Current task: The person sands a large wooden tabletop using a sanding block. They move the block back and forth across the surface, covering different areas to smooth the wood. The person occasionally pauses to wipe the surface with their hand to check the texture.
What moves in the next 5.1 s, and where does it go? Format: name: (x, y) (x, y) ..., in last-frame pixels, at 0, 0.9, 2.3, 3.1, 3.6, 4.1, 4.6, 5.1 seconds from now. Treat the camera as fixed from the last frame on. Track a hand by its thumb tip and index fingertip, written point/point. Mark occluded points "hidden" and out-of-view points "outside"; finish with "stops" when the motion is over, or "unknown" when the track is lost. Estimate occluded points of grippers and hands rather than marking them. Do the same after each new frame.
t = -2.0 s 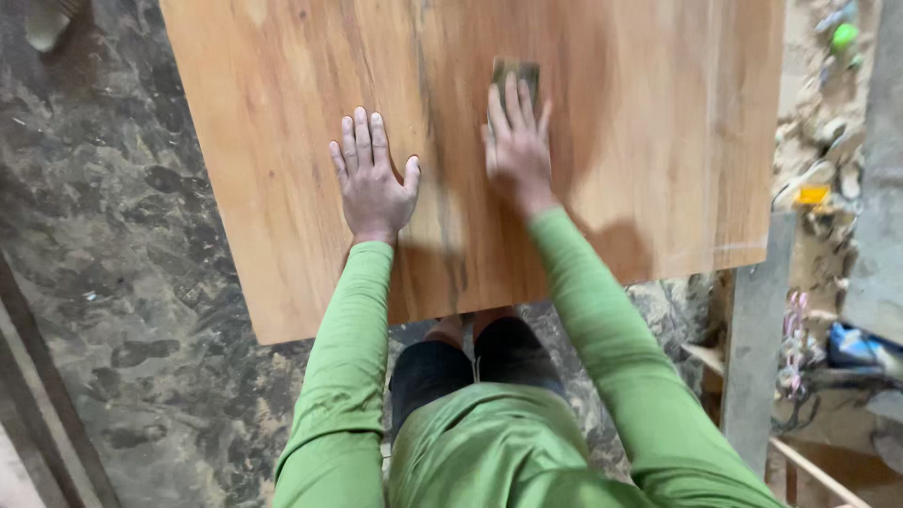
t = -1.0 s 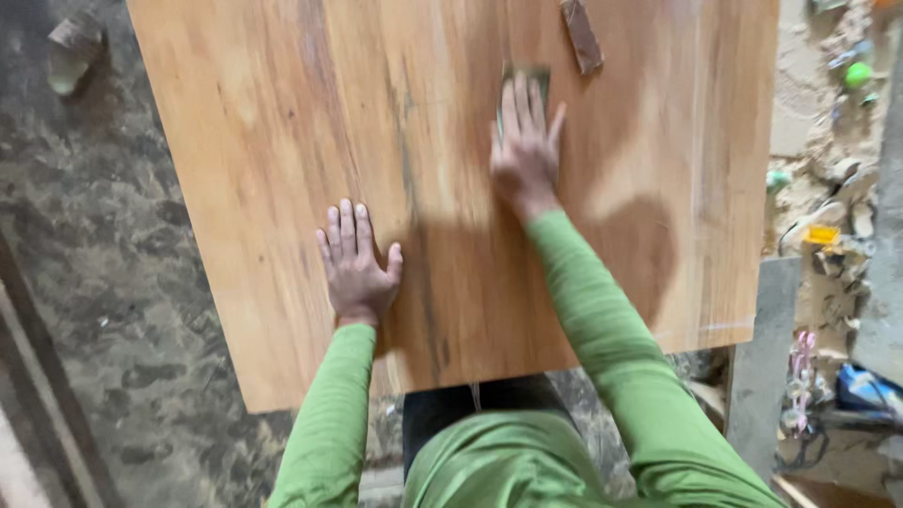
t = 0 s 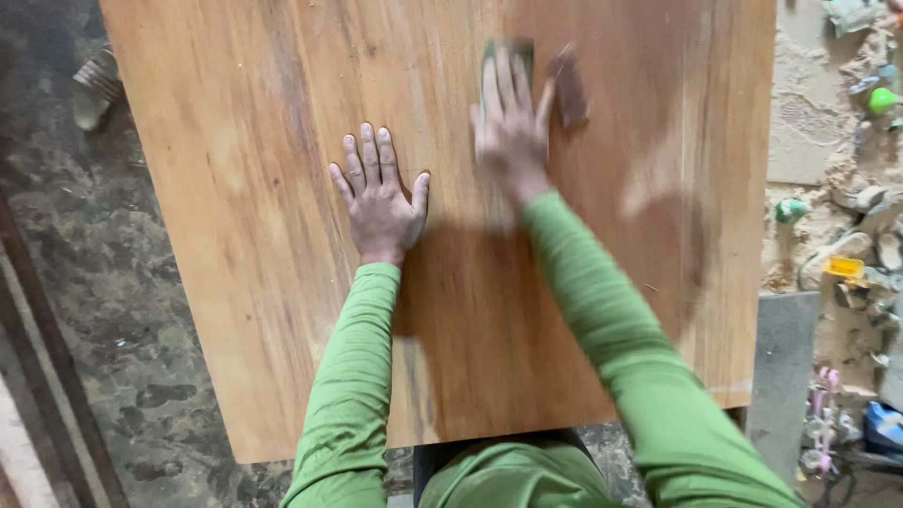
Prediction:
green sanding block: (508, 71) (551, 354) (554, 314) (605, 336) (603, 336) (581, 283) (606, 336) (611, 253)
left hand: (425, 174)/(378, 130) (426, 171)/(378, 125) (502, 310)/(470, 268) (538, 226)/(500, 176) (534, 224)/(498, 175) (512, 217)/(496, 174) stops
right hand: (475, 113)/(494, 63) (520, 386)/(536, 345) (507, 359)/(542, 312) (563, 381)/(597, 323) (556, 375)/(590, 317) (540, 336)/(570, 281) (568, 380)/(595, 322) (570, 315)/(606, 254)

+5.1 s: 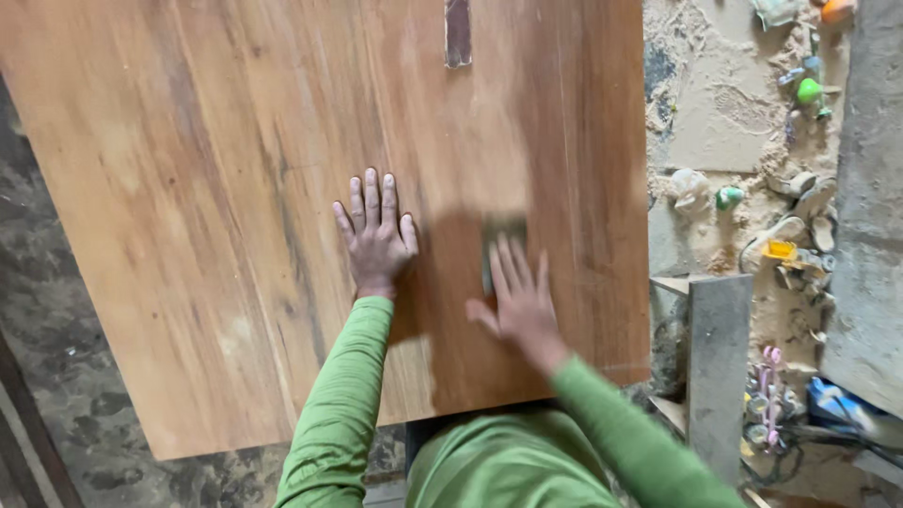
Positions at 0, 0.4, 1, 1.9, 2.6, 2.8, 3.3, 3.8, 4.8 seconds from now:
green sanding block: (504, 247) (511, 83) (536, 109) (546, 3) (554, 32) (553, 131) (553, 120) (557, 57) (551, 123)
right hand: (467, 308)/(499, 248) (469, 164)/(508, 110) (486, 169)/(530, 110) (547, 30)/(545, 28) (544, 57)/(541, 24) (540, 152)/(539, 115) (537, 141)/(540, 102) (538, 91)/(543, 52) (540, 145)/(536, 107)

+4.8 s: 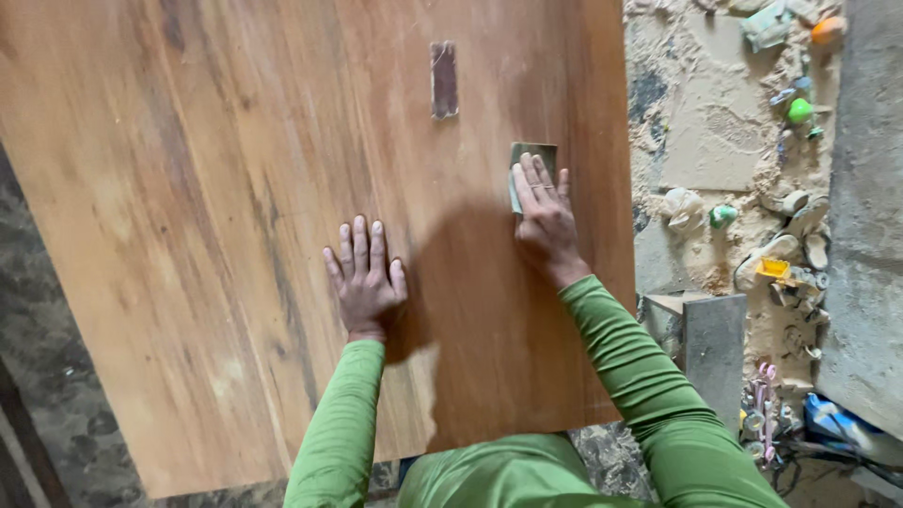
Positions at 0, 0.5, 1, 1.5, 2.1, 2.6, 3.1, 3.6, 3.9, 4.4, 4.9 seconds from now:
green sanding block: (532, 174) (529, 159) (529, 117) (529, 127) (536, 165) (525, 112) (517, 115) (528, 112) (553, 362) (568, 373) (590, 398)
left hand: (395, 262)/(374, 224) (394, 262)/(373, 225) (395, 266)/(374, 228) (393, 265)/(374, 228) (394, 264)/(373, 226) (395, 265)/(374, 228) (395, 266)/(375, 230) (395, 265)/(376, 229) (396, 265)/(376, 228) (411, 316)/(378, 284) (480, 416)/(453, 382)
right hand: (522, 195)/(517, 159) (515, 178)/(516, 142) (511, 147)/(515, 108) (517, 160)/(517, 117) (512, 175)/(521, 145) (509, 138)/(511, 93) (497, 141)/(504, 101) (501, 145)/(511, 100) (537, 387)/(543, 353) (540, 384)/(557, 355) (559, 408)/(580, 382)

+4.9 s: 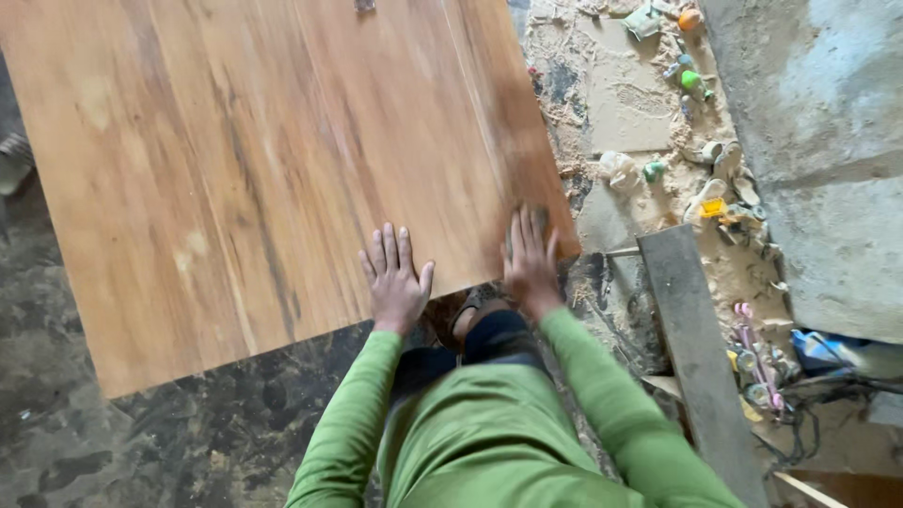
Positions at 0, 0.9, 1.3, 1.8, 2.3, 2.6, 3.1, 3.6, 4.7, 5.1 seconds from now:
green sanding block: (528, 231) (510, 74) (493, 111) (494, 117) (483, 112) (511, 172) (506, 142) (498, 66) (480, 36) outside
left hand: (432, 264)/(401, 231) (460, 194)/(436, 164) (461, 192)/(435, 160) (461, 191)/(435, 160) (459, 192)/(431, 161) (462, 190)/(435, 159) (456, 150)/(417, 123) (430, 69)/(386, 48) (421, 72)/(379, 50) (419, 72)/(379, 51)
right hand: (504, 250)/(516, 218) (503, 106)/(503, 73) (487, 141)/(482, 103) (487, 155)/(485, 113) (474, 149)/(475, 111) (498, 199)/(498, 160) (491, 182)/(493, 135) (489, 101)/(490, 50) (492, 54)/(469, 36) (452, 30)/outside

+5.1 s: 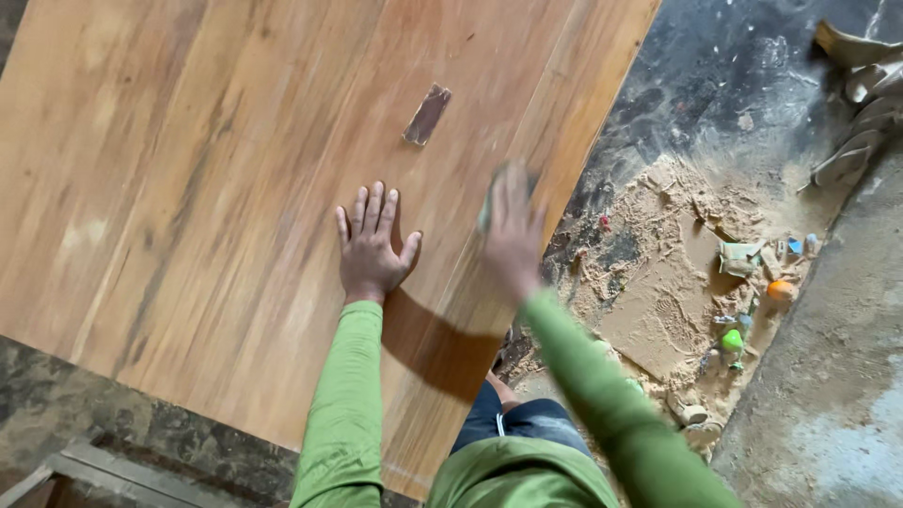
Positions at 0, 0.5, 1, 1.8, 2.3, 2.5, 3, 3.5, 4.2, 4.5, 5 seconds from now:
green sanding block: (508, 195) (504, 224) (522, 172) (515, 189) (481, 226) (499, 162) (466, 208) (463, 216) (480, 193) (485, 168) (470, 196)
right hand: (479, 220)/(501, 181) (483, 235)/(497, 204) (496, 189)/(513, 162) (488, 201)/(511, 173) (447, 247)/(474, 210) (465, 185)/(488, 153) (436, 231)/(457, 194) (443, 247)/(455, 207) (456, 214)/(471, 179) (460, 191)/(473, 163) (449, 217)/(462, 184)

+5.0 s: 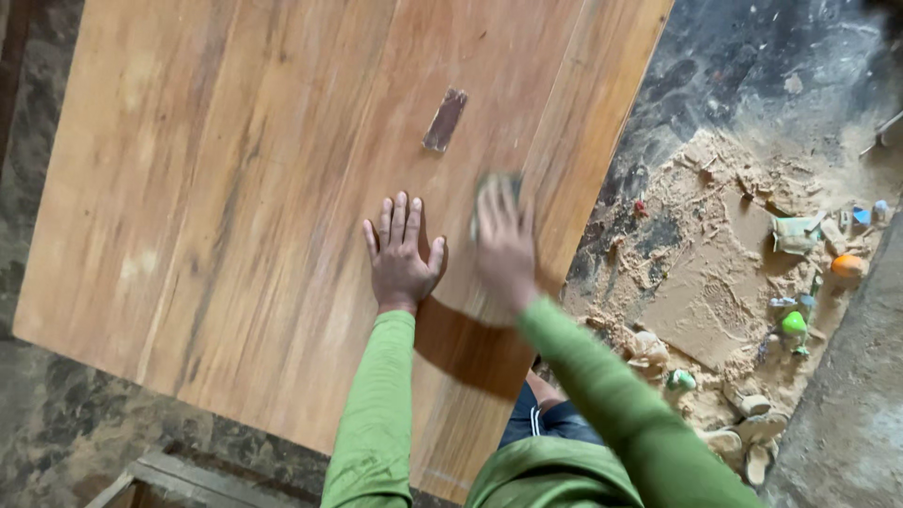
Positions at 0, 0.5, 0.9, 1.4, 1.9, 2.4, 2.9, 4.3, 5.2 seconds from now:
green sanding block: (495, 203) (478, 240) (503, 191) (531, 174) (559, 153) (613, 81) (646, 23) outside (537, 96)
left hand: (440, 240)/(415, 199) (441, 240)/(415, 199) (443, 239)/(419, 197) (439, 241)/(414, 200) (497, 229)/(470, 180) (550, 124)/(535, 71) (550, 74)/(537, 25) (543, 63)/(536, 19) (553, 144)/(527, 103)
right hand: (475, 226)/(486, 191) (470, 262)/(469, 220) (482, 218)/(497, 180) (508, 208)/(524, 164) (535, 185)/(555, 143) (582, 115)/(605, 72) (593, 82)/(638, 27) outside (579, 87)/(594, 43)

